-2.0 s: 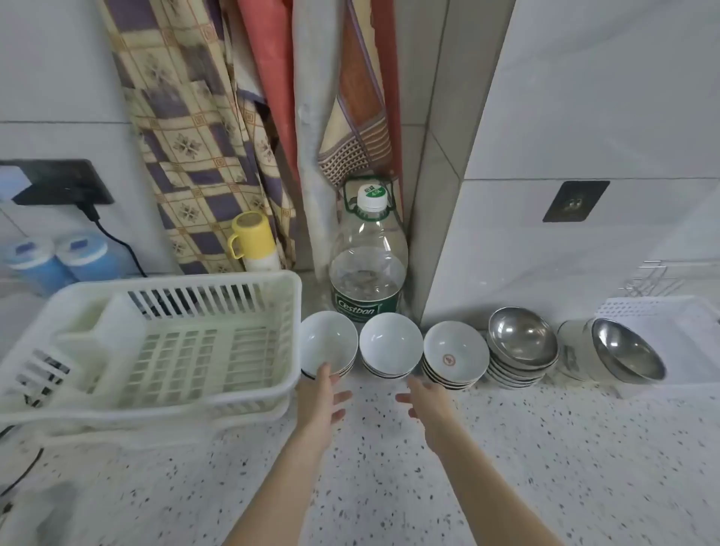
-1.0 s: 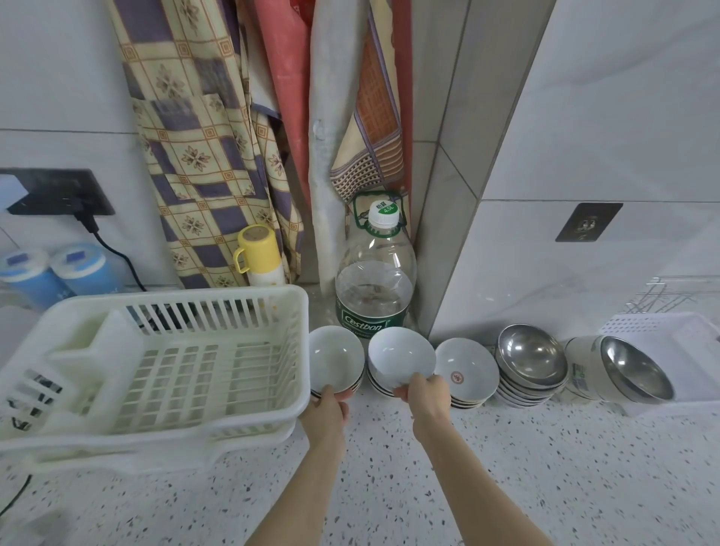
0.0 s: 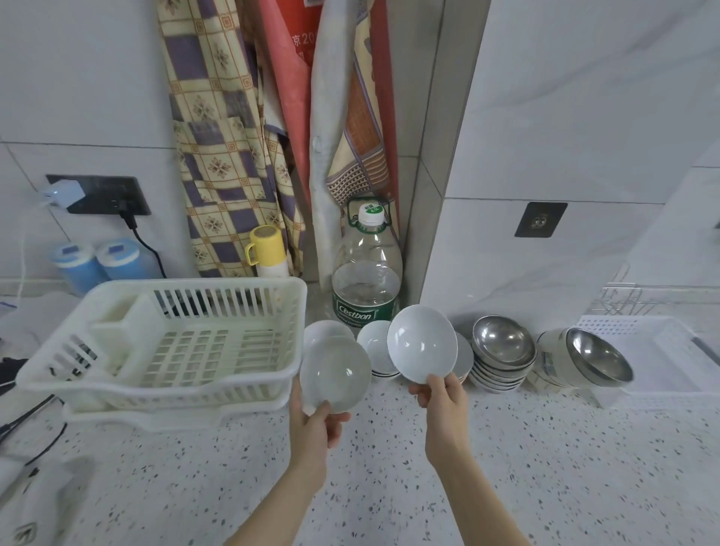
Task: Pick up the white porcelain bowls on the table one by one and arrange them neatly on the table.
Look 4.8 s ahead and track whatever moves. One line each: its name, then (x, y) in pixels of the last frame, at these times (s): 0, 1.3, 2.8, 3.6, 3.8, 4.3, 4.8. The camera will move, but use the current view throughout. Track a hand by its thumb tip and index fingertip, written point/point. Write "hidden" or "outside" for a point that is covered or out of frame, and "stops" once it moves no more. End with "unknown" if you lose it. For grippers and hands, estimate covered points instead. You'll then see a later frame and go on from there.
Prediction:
off-white porcelain bowl: (335, 375) (321, 409) (330, 410) stops
plain white porcelain bowl: (422, 343) (390, 411) (379, 409) stops
left hand: (328, 407)/(307, 370) (310, 437)/(300, 408) (305, 413)/(306, 401) (317, 359)/(335, 375) (316, 364)/(328, 370) (316, 369)/(327, 369) (324, 362)/(339, 351)
right hand: (427, 382)/(418, 377) (406, 443)/(402, 429) (431, 408)/(424, 404) (391, 366)/(387, 373) (391, 374)/(391, 369) (393, 371)/(392, 358) (392, 372)/(389, 358)

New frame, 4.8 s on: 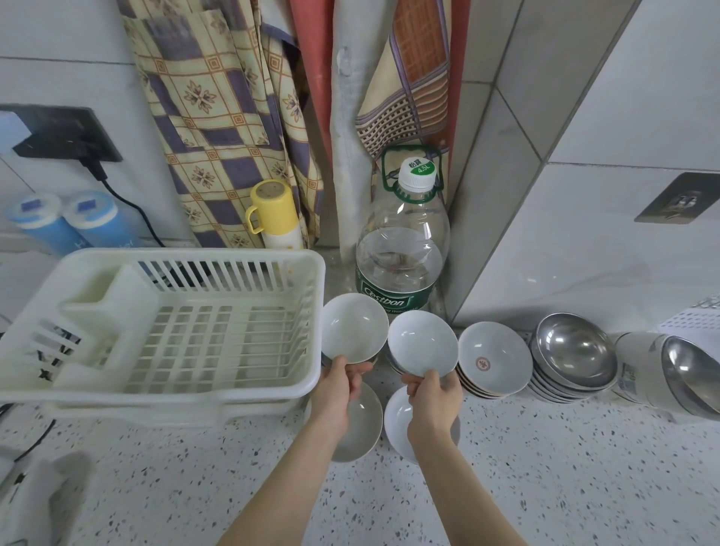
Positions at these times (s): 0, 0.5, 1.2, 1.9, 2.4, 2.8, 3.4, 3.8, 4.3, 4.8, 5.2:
off-white porcelain bowl: (354, 328) (364, 336) (323, 460) (149, 478) (157, 459) (163, 457) (166, 455) stops
plain white porcelain bowl: (423, 343) (448, 351) (450, 424) (274, 467) (256, 463) (256, 458) stops
left hand: (345, 361)/(366, 356) (350, 372)/(338, 336) (308, 501)/(284, 455) (129, 517)/(120, 470) (134, 489)/(123, 447) (138, 488)/(127, 442) (149, 486)/(132, 444) (159, 487)/(139, 447) (158, 486)/(136, 447) (231, 476)/(234, 485) (348, 392)/(348, 381)
right hand: (430, 382)/(426, 360) (448, 399)/(447, 388) (466, 477)/(459, 472) (293, 513)/(291, 472) (271, 507)/(280, 462) (268, 498)/(275, 467) (261, 489)/(293, 459) (264, 492)/(295, 455) (260, 489)/(292, 459) (352, 474)/(386, 445) (439, 398)/(432, 383)

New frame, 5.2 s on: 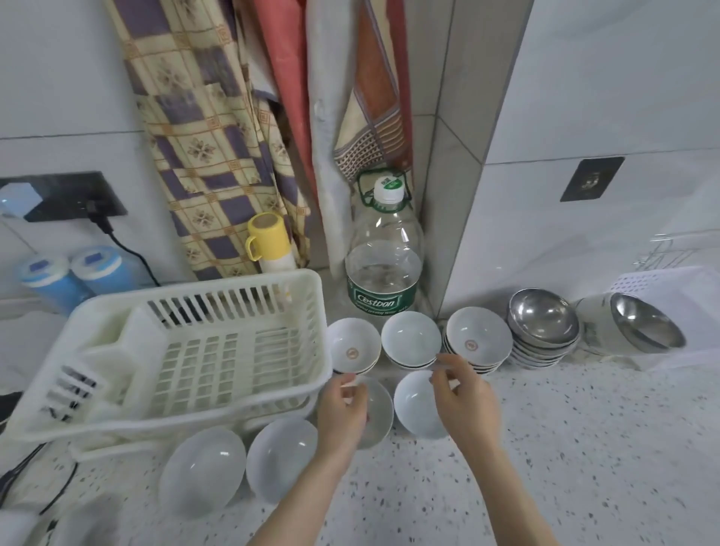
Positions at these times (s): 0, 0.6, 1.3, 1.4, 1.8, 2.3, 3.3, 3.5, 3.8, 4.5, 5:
white bowl with red emblem: (352, 344) (356, 340) (354, 343) (353, 342) (356, 342) (360, 341) (378, 452) (380, 505) (374, 518) (364, 501) (366, 502)
pale greenish-white porcelain bowl: (411, 338) (412, 337) (411, 340) (410, 339) (414, 339) (418, 340) (449, 400) (454, 434) (457, 472) (460, 489) (455, 485)
left hand: (361, 382)/(359, 374) (361, 363)/(352, 356) (348, 371)/(335, 346) (345, 370)/(333, 344) (349, 367)/(346, 352) (360, 370)/(357, 357) (367, 496)/(347, 449) outside/(347, 499) outside/(339, 511) outside/(331, 495) (364, 537)/(334, 500)
right hand: (439, 369)/(432, 359) (430, 355)/(427, 371) (424, 354)/(426, 369) (428, 356)/(423, 370) (430, 354)/(423, 358) (436, 360)/(430, 352) (473, 433)/(463, 409) (481, 472)/(466, 456) (484, 511)/(470, 482) (490, 524)/(473, 503) (486, 516)/(469, 499)

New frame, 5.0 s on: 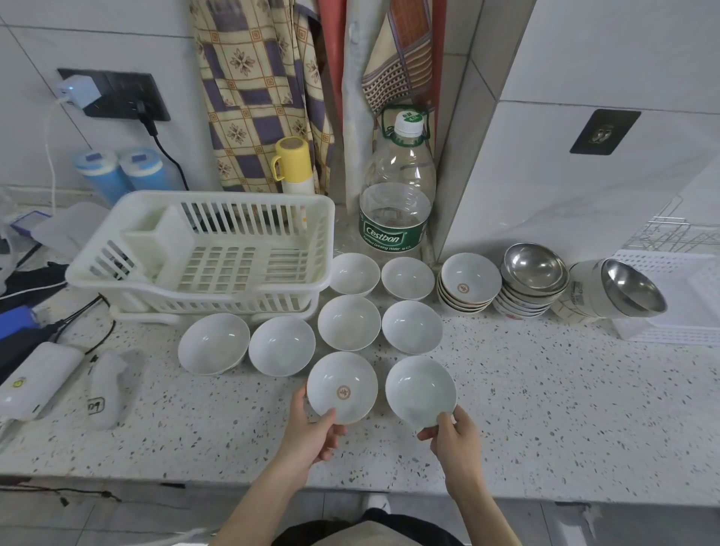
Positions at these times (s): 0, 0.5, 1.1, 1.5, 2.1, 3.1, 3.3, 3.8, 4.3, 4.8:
white bowl with red emblem: (470, 278) (470, 278) (470, 278) (470, 278) (470, 278) (470, 278) (470, 278) (470, 279) (463, 277) (435, 285)
small greenish-white porcelain bowl: hidden hidden hidden hidden hidden hidden hidden hidden (488, 276) (473, 280)
left hand: (336, 413)/(316, 383) (340, 413)/(316, 385) (344, 424)/(318, 391) (347, 422)/(316, 387) (348, 418)/(310, 380) (435, 300)/(416, 295) (451, 286)/(417, 277) (450, 292)/(449, 264) (443, 299)/(438, 267) (421, 310)/(410, 278)
right hand: (441, 417)/(430, 403) (439, 419)/(430, 403) (433, 416)/(431, 399) (431, 406)/(441, 399) (431, 404)/(433, 413) (528, 319)/(518, 324) (525, 314)/(515, 320) (501, 308)/(495, 311) (492, 293)/(480, 305) (483, 306)/(474, 305)

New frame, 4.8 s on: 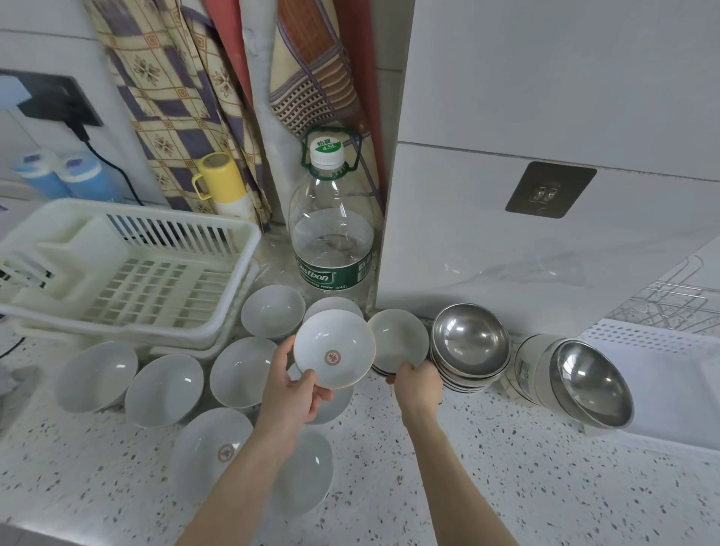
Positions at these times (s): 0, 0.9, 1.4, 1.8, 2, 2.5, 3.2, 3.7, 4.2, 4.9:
white bowl with red emblem: (334, 349) (282, 363) (283, 380) (291, 398) (291, 403) (292, 417) (333, 469) (374, 508) (382, 517) (374, 505)
small greenish-white porcelain bowl: (397, 340) (391, 342) (394, 415) (394, 428) (390, 424) (387, 418) stops
left hand: (309, 378)/(308, 335) (255, 393)/(254, 347) (251, 412)/(253, 368) (258, 434)/(263, 388) (261, 438)/(262, 394) (259, 451)/(263, 403) (291, 493)/(302, 440) (323, 525)/(347, 471) outside/(372, 486) outside/(353, 473)
right hand: (408, 372)/(396, 370) (395, 377)/(413, 348) (406, 457)/(424, 414) (405, 471)/(421, 428) (401, 467)/(413, 422) (390, 458)/(416, 425) (417, 477)/(416, 466) (409, 535)/(401, 494) (418, 536)/(409, 500) (410, 530)/(400, 489)

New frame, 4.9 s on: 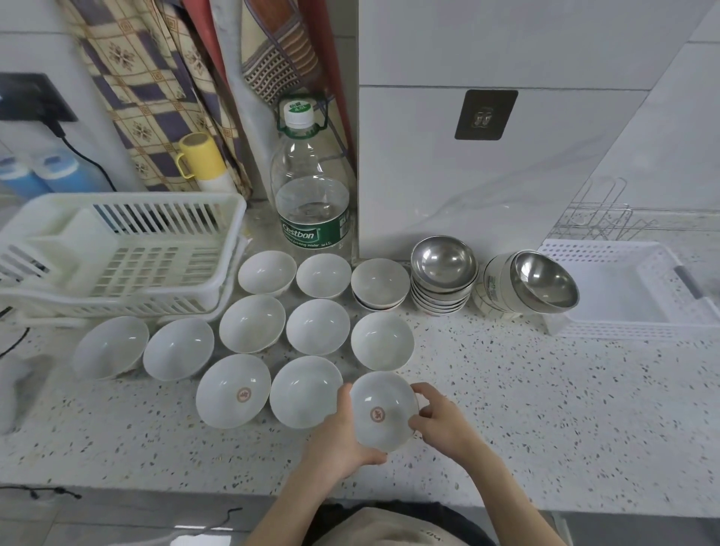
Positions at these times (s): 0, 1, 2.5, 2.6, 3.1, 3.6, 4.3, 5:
white bowl with red floral exterior: (380, 283) (380, 283) (369, 269) (364, 266) (356, 299) (363, 312) (375, 326) (409, 367)
stainless steel bowl: (442, 263) (442, 263) (456, 231) (459, 232) (458, 339) (459, 349) (448, 346) (450, 345)
left hand: (385, 456)/(360, 385) (362, 302)/(352, 306) (348, 288)/(342, 266) (343, 289)/(338, 265) (340, 328)/(343, 309) (349, 339)/(348, 313) (360, 353)/(358, 326) (382, 390)/(382, 355)
right hand: (414, 421)/(402, 394) (470, 291)/(477, 291) (481, 255)/(494, 226) (486, 261)/(500, 228) (483, 368)/(493, 337) (485, 377)/(490, 350) (472, 367)/(476, 343) (486, 398)/(483, 386)

